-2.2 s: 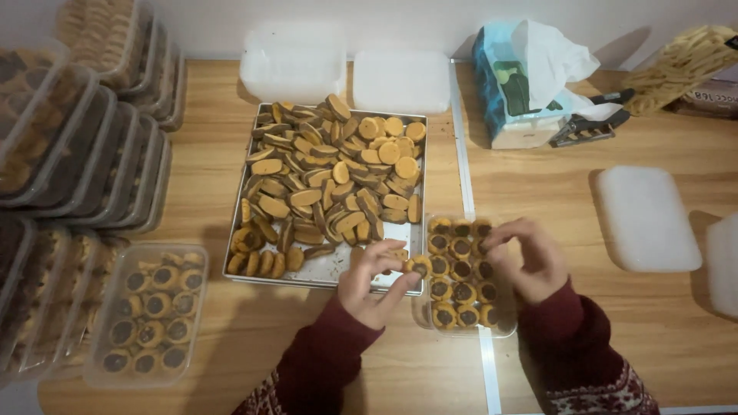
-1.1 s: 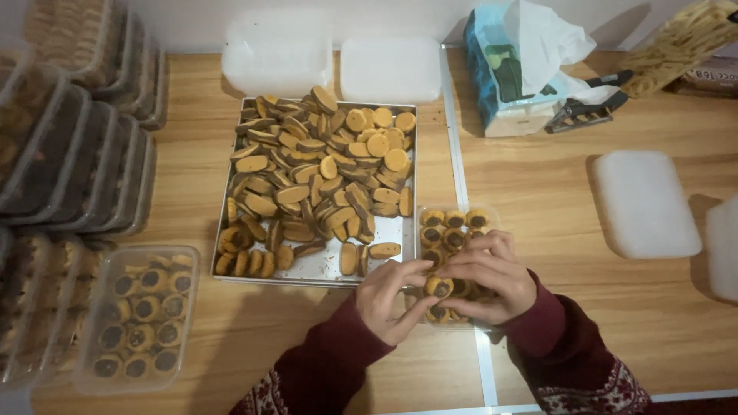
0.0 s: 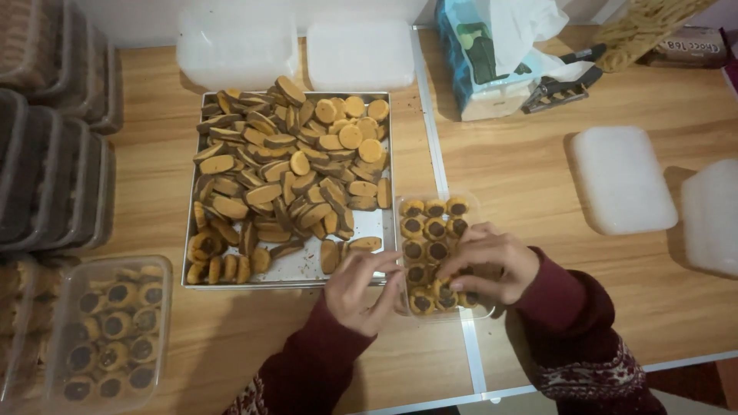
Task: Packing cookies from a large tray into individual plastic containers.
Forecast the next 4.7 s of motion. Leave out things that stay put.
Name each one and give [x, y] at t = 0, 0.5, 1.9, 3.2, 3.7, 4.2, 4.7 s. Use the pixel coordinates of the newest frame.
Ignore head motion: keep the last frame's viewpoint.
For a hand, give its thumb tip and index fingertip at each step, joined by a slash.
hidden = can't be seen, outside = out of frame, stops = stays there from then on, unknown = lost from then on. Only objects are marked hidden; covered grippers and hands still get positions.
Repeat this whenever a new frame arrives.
round chocolate-centered cookie: hidden hidden hidden hidden [201, 252] [201, 256] [296, 245]
left hand: [396, 277]/[396, 258] [393, 272]/[395, 258] [368, 254]/[369, 246] [225, 238]/[232, 227] [207, 242]/[195, 232] [212, 244]/[198, 244] [315, 250]/[295, 229]
right hand: [449, 289]/[441, 280] [445, 308]/[441, 306] [444, 289]/[430, 283] [493, 211]/[490, 186] [493, 213]/[492, 185] [494, 208]/[494, 182] [474, 227]/[467, 211]

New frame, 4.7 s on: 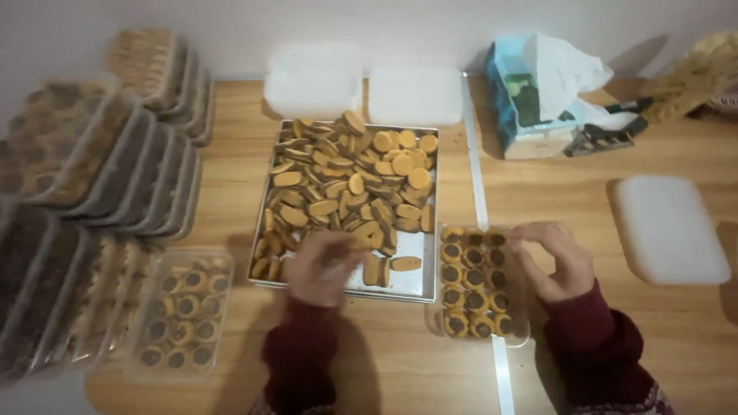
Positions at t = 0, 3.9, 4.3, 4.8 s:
round chocolate-centered cookie: [349, 249] [578, 205] [567, 207] [568, 215]
left hand: [365, 255]/[350, 234] [422, 311]/[438, 321] [366, 225]/[372, 215] [364, 227]/[378, 225]
right hand: [514, 251]/[509, 235] [585, 212]/[578, 200] [576, 215]/[569, 201] [579, 215]/[562, 215]

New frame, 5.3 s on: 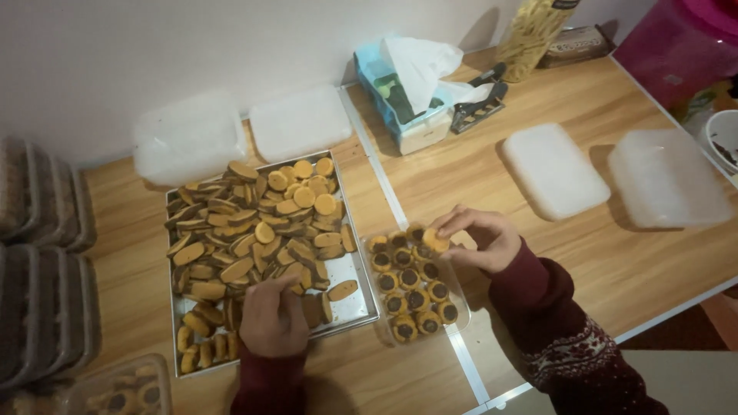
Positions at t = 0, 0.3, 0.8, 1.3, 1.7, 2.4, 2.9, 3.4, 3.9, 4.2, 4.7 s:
round chocolate-centered cookie: [436, 240] [424, 265] [428, 262] [429, 251] [433, 268] [447, 308] [450, 312] stops
left hand: [280, 289]/[296, 279] [283, 287]/[299, 281] [285, 291]/[303, 283] [283, 292]/[304, 278] [284, 291]/[304, 279] [286, 292]/[305, 278] [286, 292]/[306, 279] [287, 288]/[305, 277] [288, 287]/[307, 275] [295, 290]/[305, 277] [217, 288]/[226, 286]
right hand: [442, 259]/[442, 237] [434, 280]/[427, 263] [435, 276]/[430, 261] [436, 261]/[427, 247] [438, 273]/[431, 264] [455, 322]/[450, 307] [455, 329]/[454, 316] [455, 328]/[450, 316] [445, 310]/[432, 297] [453, 233]/[444, 226] [462, 203]/[461, 199]

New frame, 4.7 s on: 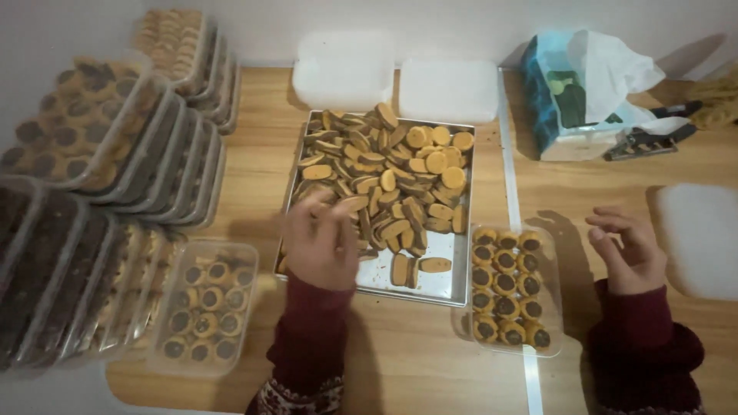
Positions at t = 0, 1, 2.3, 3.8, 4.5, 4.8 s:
round chocolate-centered cookie: hidden hidden [378, 261] [527, 311] [532, 287] [523, 297]
left hand: [340, 211]/[348, 213] [355, 259]/[347, 252] [382, 277]/[380, 248] [521, 309]/[518, 256] [533, 316]/[522, 288] [523, 312]/[515, 276]
right hand: [594, 231]/[595, 226] [622, 228]/[626, 224] [624, 232]/[629, 226] [517, 326]/[515, 295] [523, 299]/[529, 273] [520, 305]/[519, 279]

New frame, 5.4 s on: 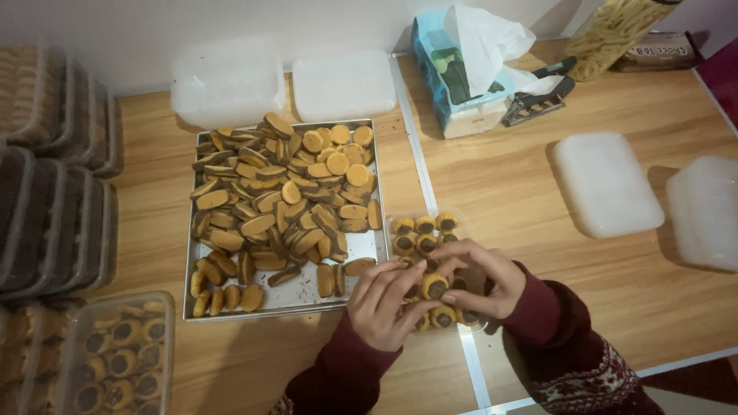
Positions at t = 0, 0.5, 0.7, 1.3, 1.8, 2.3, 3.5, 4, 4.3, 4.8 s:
round chocolate-centered cookie: [435, 287] [436, 291] [433, 287] [432, 286] [432, 283] [432, 286] [420, 287] [418, 287] [411, 291] [412, 294]
left hand: [444, 301]/[420, 270] [439, 298]/[426, 275] [437, 295]/[422, 273] [429, 285]/[423, 274] [428, 283]/[419, 282] [423, 282]/[415, 288] [415, 292]/[405, 293] [385, 282]/[397, 278] [380, 280]/[392, 277] [378, 275]/[393, 275]
right hand: [441, 298]/[430, 257] [443, 298]/[431, 253] [446, 304]/[429, 265] [439, 290]/[435, 279] [440, 290]/[436, 278] [437, 294]/[435, 274] [428, 299]/[421, 278] [420, 298]/[417, 278] [420, 297]/[417, 289] [427, 285]/[424, 287]

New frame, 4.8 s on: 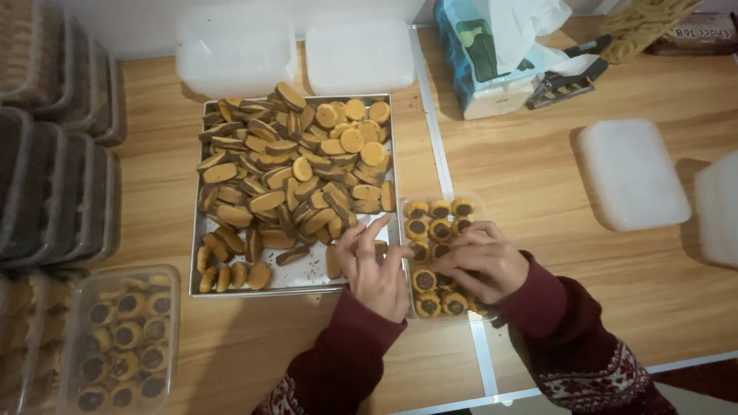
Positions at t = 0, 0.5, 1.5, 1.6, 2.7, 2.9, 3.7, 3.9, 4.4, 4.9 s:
round chocolate-centered cookie: hidden hidden hidden hidden [202, 271] [201, 270] [417, 271] [420, 273] [428, 268] [431, 273]
left hand: [392, 260]/[407, 260] [382, 255]/[402, 256] [196, 249]/[184, 265] [203, 251]/[191, 268] [214, 259]/[208, 262] [216, 248]/[210, 251] [412, 275]/[399, 249] [416, 278]/[405, 251] [421, 284]/[417, 253] [424, 284]/[425, 261]
right hand: [442, 272]/[438, 274] [486, 218]/[480, 202] [501, 208]/[497, 196] [502, 208]/[497, 196] [498, 204]/[499, 194] [500, 203]/[501, 194] [459, 290]/[438, 289] [457, 295]/[426, 304] [459, 292]/[429, 294] [443, 292]/[450, 279]

